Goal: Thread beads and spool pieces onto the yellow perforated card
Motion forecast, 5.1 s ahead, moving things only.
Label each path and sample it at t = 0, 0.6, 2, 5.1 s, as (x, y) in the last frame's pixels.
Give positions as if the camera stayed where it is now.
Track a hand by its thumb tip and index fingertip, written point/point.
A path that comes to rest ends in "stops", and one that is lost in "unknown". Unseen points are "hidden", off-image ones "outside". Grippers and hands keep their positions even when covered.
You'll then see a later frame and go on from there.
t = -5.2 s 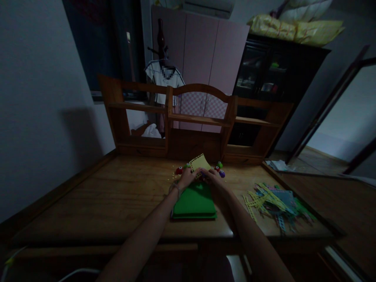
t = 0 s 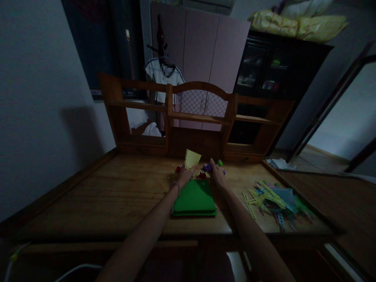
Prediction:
right hand: (212, 162)/(210, 171) (205, 166)/(203, 170) (204, 166)/(203, 172) (218, 160)/(212, 170)

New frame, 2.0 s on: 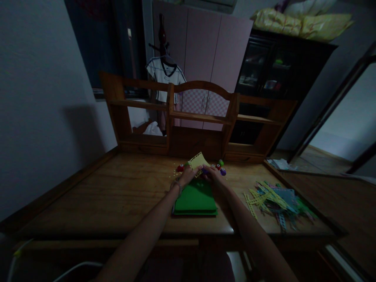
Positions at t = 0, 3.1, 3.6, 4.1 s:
small purple craft punch: (205, 172) (215, 164) stops
right hand: (205, 166)/(204, 171) (219, 159)/(213, 169) (220, 159)/(211, 168) (222, 159)/(210, 167)

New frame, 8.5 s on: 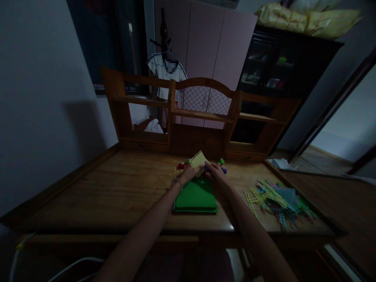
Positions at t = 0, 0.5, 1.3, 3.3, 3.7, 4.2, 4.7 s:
yellow perforated card: (198, 162) (199, 162) (199, 161) (198, 160) (197, 155) (199, 154) (200, 153)
small purple craft punch: hidden (207, 168) (207, 167) hidden (216, 161) (214, 160) (212, 162)

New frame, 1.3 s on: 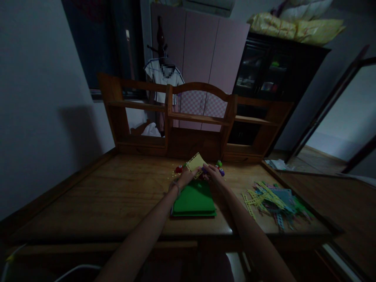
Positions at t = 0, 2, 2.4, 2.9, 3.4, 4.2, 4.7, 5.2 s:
yellow perforated card: (196, 164) (196, 163) (195, 158) (196, 157) (198, 156) (199, 155) stops
small purple craft punch: (204, 170) hidden (213, 163) (211, 163) (209, 165) (212, 164) stops
left hand: (200, 168)/(201, 165) (199, 166)/(200, 170) (198, 165)/(198, 164) (197, 165)/(196, 165) (196, 164)/(196, 167) stops

